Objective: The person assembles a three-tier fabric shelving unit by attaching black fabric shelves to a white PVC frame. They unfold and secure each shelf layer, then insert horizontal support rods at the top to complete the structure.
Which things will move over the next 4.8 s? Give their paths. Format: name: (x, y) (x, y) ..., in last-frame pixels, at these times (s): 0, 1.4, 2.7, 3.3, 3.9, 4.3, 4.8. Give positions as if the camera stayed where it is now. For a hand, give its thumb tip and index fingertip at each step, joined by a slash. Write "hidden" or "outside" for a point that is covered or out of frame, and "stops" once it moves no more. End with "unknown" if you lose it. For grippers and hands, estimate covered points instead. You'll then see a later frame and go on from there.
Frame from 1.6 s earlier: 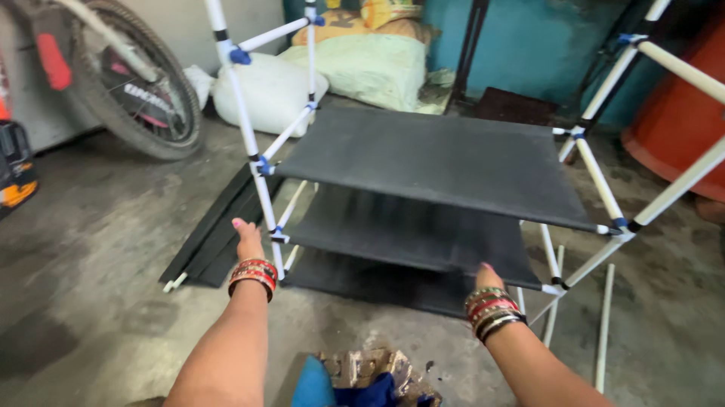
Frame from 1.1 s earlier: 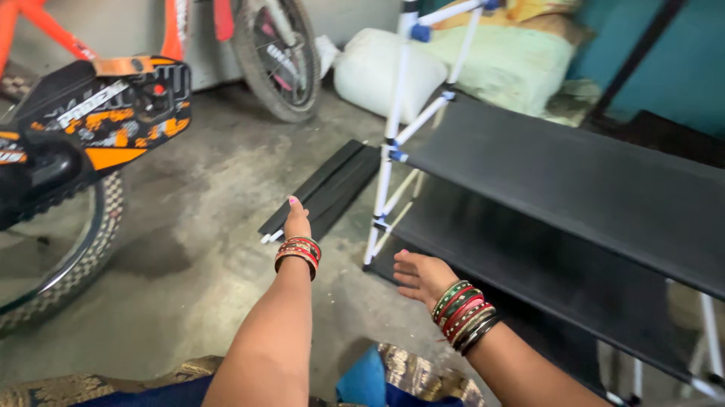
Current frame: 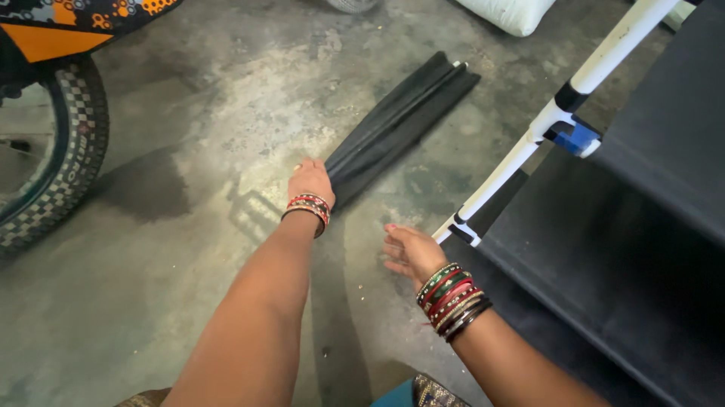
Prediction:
black fabric shelf with white rods: (394, 127) hidden outside outside outside outside outside
right hand: (391, 229)/(386, 228) outside unknown

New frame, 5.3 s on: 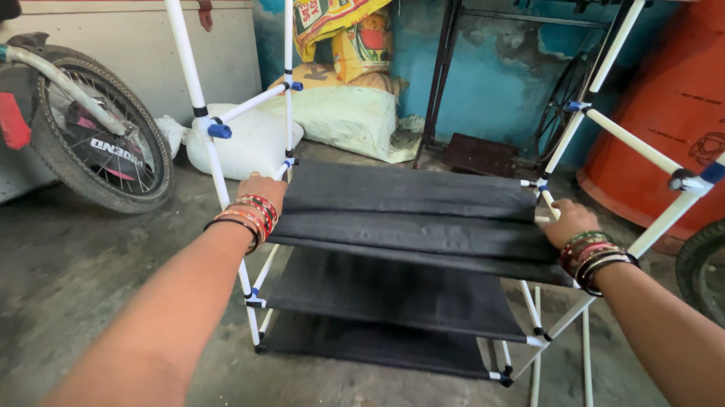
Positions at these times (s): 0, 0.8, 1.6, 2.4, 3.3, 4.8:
black fabric shelf with white rods: (408, 220) (412, 206) (421, 191) (422, 191) (420, 201) (422, 195)
left hand: (273, 202)/(280, 195) (271, 131)/(277, 147) (276, 108)/(286, 112) (287, 93)/(279, 80) (289, 93)/(288, 95) (288, 95)/(286, 97)
right hand: (545, 224)/(556, 203) (553, 170)/(554, 169) (585, 153)/(564, 150) (575, 168)/(566, 180) (578, 172)/(571, 181) (580, 162)/(566, 162)

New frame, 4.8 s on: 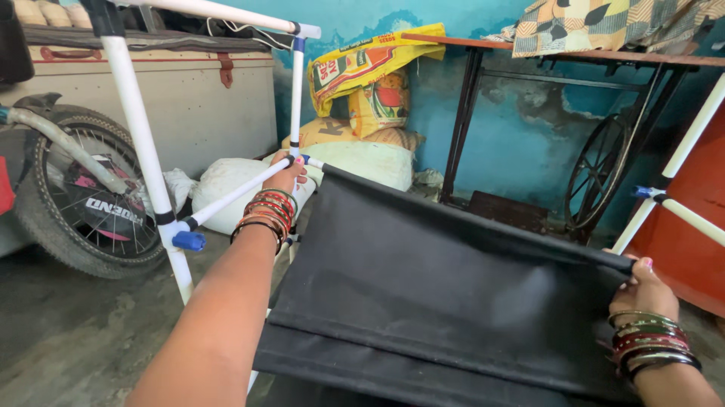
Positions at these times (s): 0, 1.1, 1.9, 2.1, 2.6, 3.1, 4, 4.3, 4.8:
black fabric shelf with white rods: (447, 277) (422, 299) (403, 293) (406, 290) (407, 287) (419, 297) (412, 276) (416, 281) (415, 269)
left hand: (303, 160)/(299, 162) (307, 159)/(305, 161) (300, 193)/(294, 195) (309, 182)/(310, 190) (316, 184)/(323, 192) (314, 183)/(324, 191) (302, 175)/(312, 182) (322, 181)/(331, 185) (277, 169)/(263, 151)
right hand: (648, 259)/(628, 256) (392, 248)/(400, 216) (379, 238)/(375, 230) (376, 228)/(371, 213) (418, 242)/(420, 226) (386, 240)/(396, 228) (458, 254)/(466, 249) (455, 254)/(461, 253) (425, 231)/(434, 221)

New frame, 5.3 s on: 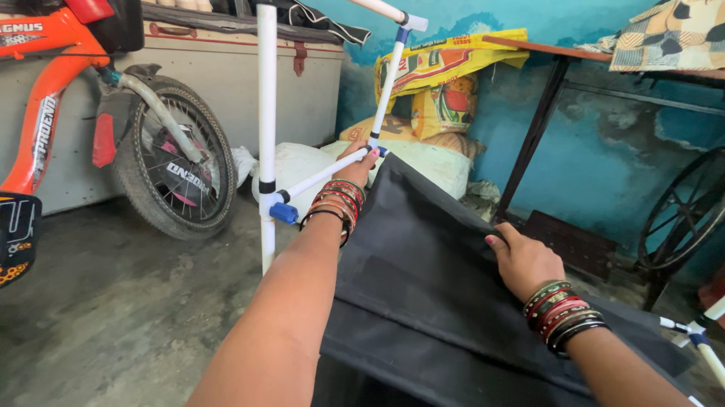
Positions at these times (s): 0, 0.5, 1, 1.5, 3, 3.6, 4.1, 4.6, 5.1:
black fabric shelf with white rods: (476, 277) (473, 266) (491, 264) (496, 275) (500, 270) (494, 270) (497, 267) (522, 278) (522, 278)
left hand: (376, 152)/(373, 147) (375, 153)/(371, 150) (362, 176)/(357, 173) (664, 284)/(671, 276) outside outside outside (666, 200)/(653, 184) (373, 174)/(348, 166)
right hand: (489, 237)/(498, 228) (497, 211)/(504, 207) (539, 231)/(555, 220) outside outside outside outside outside outside

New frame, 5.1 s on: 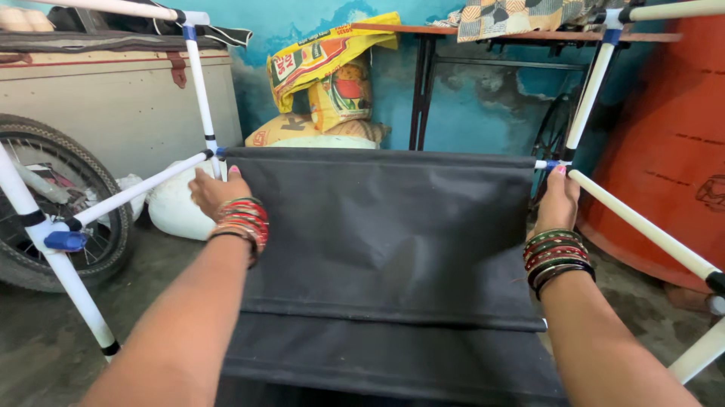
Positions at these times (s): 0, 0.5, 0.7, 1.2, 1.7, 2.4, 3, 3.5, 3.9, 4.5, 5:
black fabric shelf with white rods: (379, 237) (379, 237) (379, 237) (375, 227) (374, 241) (379, 236) (338, 273) (317, 261) (329, 241) (339, 222) (366, 239)
left hand: (237, 171)/(208, 168) (228, 164)/(221, 140) (235, 167)/(228, 150) (243, 245)/(226, 235) (206, 304)/(209, 271) (185, 231)/(190, 215) (150, 234)/(150, 214) (53, 243)/(15, 229) (92, 224)/(110, 199) (117, 216)/(131, 202) (97, 248)/(33, 213)
right hand: (560, 170)/(559, 165) (547, 199)/(562, 171) (536, 209)/(550, 181) (527, 269)/(523, 266) (542, 307)/(550, 292) (593, 249)/(610, 235) (273, 310)/(268, 258) (285, 277)/(252, 250) (272, 277)/(239, 253) (272, 258)/(227, 232) (340, 294)/(317, 246)

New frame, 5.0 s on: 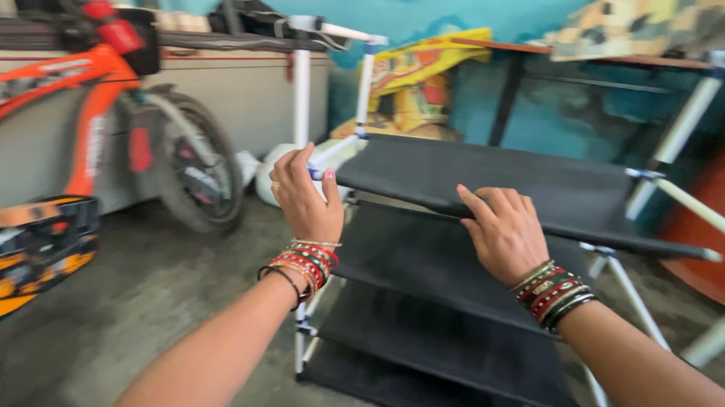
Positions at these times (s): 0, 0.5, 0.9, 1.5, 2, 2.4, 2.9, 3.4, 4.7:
black fabric shelf with white rods: (493, 187) (469, 177) (472, 181) (481, 179) (479, 178) (477, 178) (488, 183) stops
left hand: (331, 173)/(312, 147) (624, 240)/(640, 226) (680, 249)/(688, 250) (707, 250)/(722, 241) (702, 249)/(722, 244) (705, 252)/(724, 243) (560, 209)/(555, 188) (293, 149)/(270, 148) (259, 153)/(280, 153)
right hand: (467, 222)/(460, 188) outside outside outside outside outside outside outside outside

